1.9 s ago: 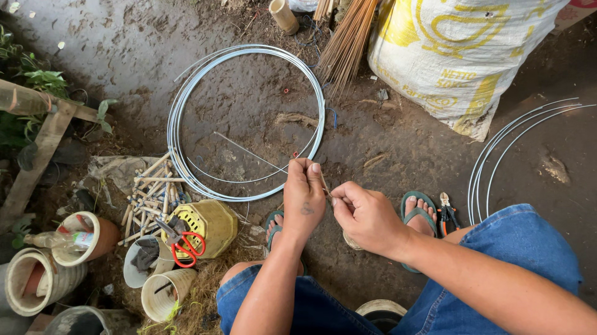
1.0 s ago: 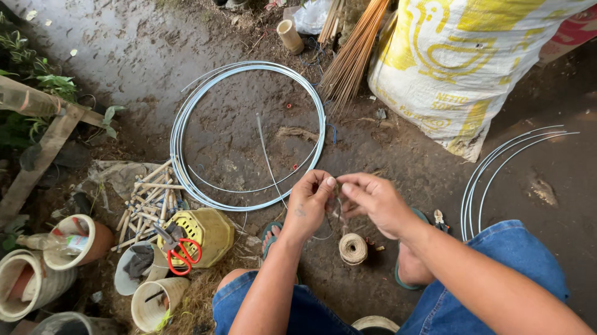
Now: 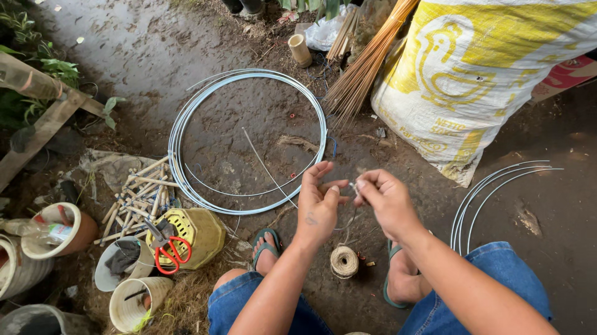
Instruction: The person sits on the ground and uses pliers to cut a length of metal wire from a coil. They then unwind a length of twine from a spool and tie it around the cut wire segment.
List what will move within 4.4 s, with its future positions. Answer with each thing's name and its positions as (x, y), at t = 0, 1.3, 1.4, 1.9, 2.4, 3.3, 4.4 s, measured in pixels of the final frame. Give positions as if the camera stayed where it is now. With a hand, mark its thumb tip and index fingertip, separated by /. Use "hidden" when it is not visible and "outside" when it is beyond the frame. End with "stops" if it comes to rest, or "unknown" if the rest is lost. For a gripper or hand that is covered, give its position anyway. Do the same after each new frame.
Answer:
cut length of thin metal wire: (291, 202) (295, 216) (297, 215) (293, 209) (296, 205) (309, 183) (291, 213)
strand of jute twine: (354, 197) (357, 204) (358, 205) (351, 210) (356, 208) (361, 201) (347, 191)
left hand: (336, 189)/(330, 168) (336, 180)/(341, 189) (335, 181)/(341, 190) (331, 196)/(334, 209) (336, 195)/(340, 208) (358, 199)/(356, 187) (342, 190)/(344, 184)
right hand: (359, 184)/(355, 183) (383, 175)/(376, 176) (379, 176)/(373, 176) (362, 193)/(358, 197) (366, 195)/(361, 202) (372, 166)/(369, 172) (356, 180)/(352, 179)

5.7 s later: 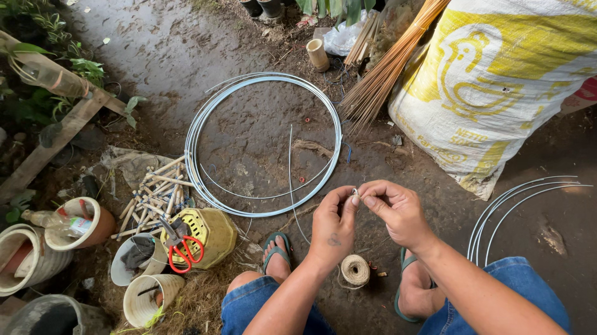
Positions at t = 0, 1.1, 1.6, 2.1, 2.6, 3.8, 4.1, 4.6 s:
cut length of thin metal wire: (300, 230) (312, 223) (316, 197) (301, 207) (301, 217) (297, 210) (294, 204) (301, 194)
strand of jute twine: (357, 195) (367, 202) (370, 206) (366, 204) (367, 199) (365, 205) (354, 198) (355, 193)
left hand: (356, 197)/(353, 191) (363, 200)/(361, 212) (367, 217)/(368, 210) (364, 210)/(359, 197) (362, 204)/(362, 195) (364, 211)/(362, 206) (353, 199)/(352, 198) (354, 193)/(353, 192)
right hand: (368, 198)/(364, 197) (377, 180)/(375, 183) (377, 179)/(373, 181) (381, 183)/(375, 185) (384, 181)/(376, 184) (378, 186)/(370, 187) (367, 191)/(364, 190) (352, 207)/(360, 195)

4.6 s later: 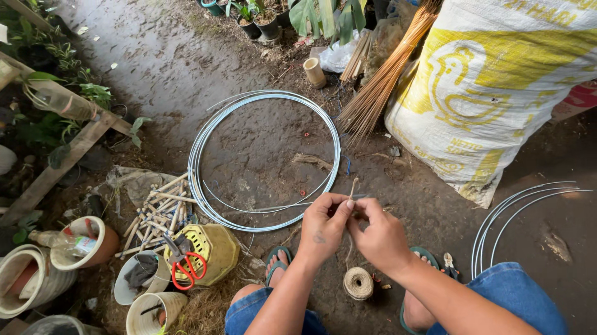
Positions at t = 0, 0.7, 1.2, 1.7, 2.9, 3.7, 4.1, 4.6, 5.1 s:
cut length of thin metal wire: (298, 205) (295, 209) (300, 216) (294, 220) (302, 213) stops
strand of jute twine: (351, 203) (361, 200) (367, 212) (342, 206) (361, 205) (366, 209) (365, 210) stops
left hand: (350, 203)/(349, 202) (353, 209)/(352, 201) (363, 218)/(359, 210) (339, 198)/(340, 205) (355, 212)/(360, 204) (363, 215)/(365, 207) (364, 214)/(363, 208) stops
right hand: (348, 216)/(356, 205) (362, 205)/(355, 197) (366, 206)/(362, 203) (351, 215)/(351, 212) (368, 207)/(364, 202) stops

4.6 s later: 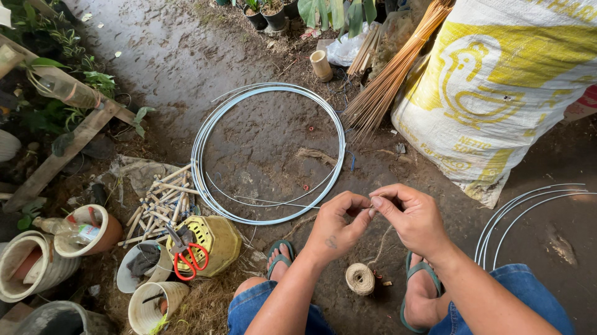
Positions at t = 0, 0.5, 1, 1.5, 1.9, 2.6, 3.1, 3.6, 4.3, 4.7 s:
cut length of thin metal wire: (306, 207) (307, 206) (307, 206) (307, 207) (307, 206) (306, 211) (307, 245) (277, 260) (278, 241) (283, 224)
strand of jute twine: (372, 208) (372, 210) (369, 210) (372, 212) (375, 211) (364, 208) (372, 191) (367, 205) (363, 220) (369, 224)
left hand: (371, 212)/(368, 206) (371, 213)/(368, 209) (361, 208)/(369, 209) (365, 216)/(373, 209) (370, 213)/(375, 206) (357, 201)/(361, 196) (367, 213)/(364, 191) (366, 217)/(364, 195) (367, 226)/(359, 214) (370, 232)/(365, 218)
right hand: (376, 201)/(371, 197) (374, 202)/(370, 199) (373, 205)/(369, 203) (376, 203)/(372, 202) (377, 201)/(373, 199) (363, 212)/(359, 210) (375, 202)/(373, 197) (376, 200)/(373, 192) (371, 207)/(367, 208) (374, 211)/(371, 210)

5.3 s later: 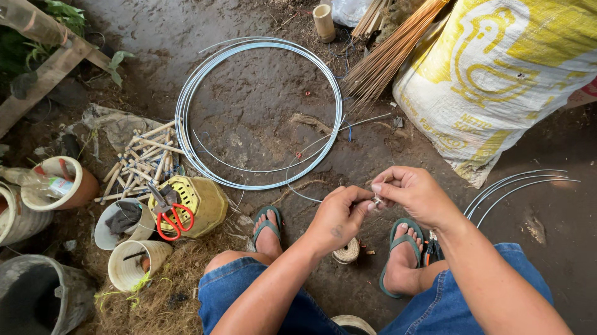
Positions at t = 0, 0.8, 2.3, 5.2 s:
cut length of thin metal wire: (289, 187) (304, 197) (350, 299) (255, 321)
strand of jute twine: (376, 200) (368, 201) (452, 272) (413, 268)
left hand: (372, 206)/(370, 199) (369, 208)/(372, 200) (449, 285)/(446, 266) unknown
right hand: (377, 188)/(373, 187) (375, 199)/(363, 192) (466, 280)/(453, 257) (433, 288)/(434, 281)

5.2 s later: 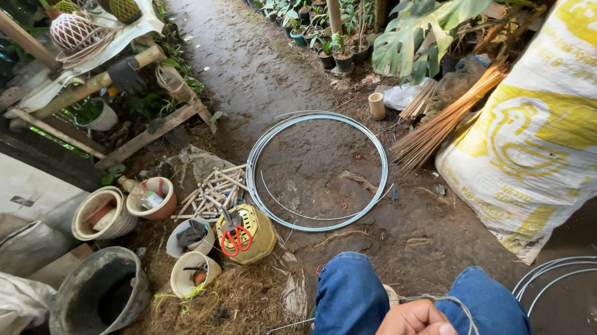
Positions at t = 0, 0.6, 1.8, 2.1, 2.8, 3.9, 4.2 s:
cut length of thin metal wire: (298, 323) (308, 328) (401, 327) (405, 332) (480, 267) (474, 299) (482, 278)
strand of jute twine: (448, 300) (458, 254) (452, 268) (463, 260) (477, 270) stops
right hand: (467, 320)/(468, 314) (461, 275)/(460, 257) (464, 280)/(461, 274) (472, 268)/(472, 264) (493, 276)/(486, 270) (489, 271)/(486, 258) (491, 273)/(486, 268)

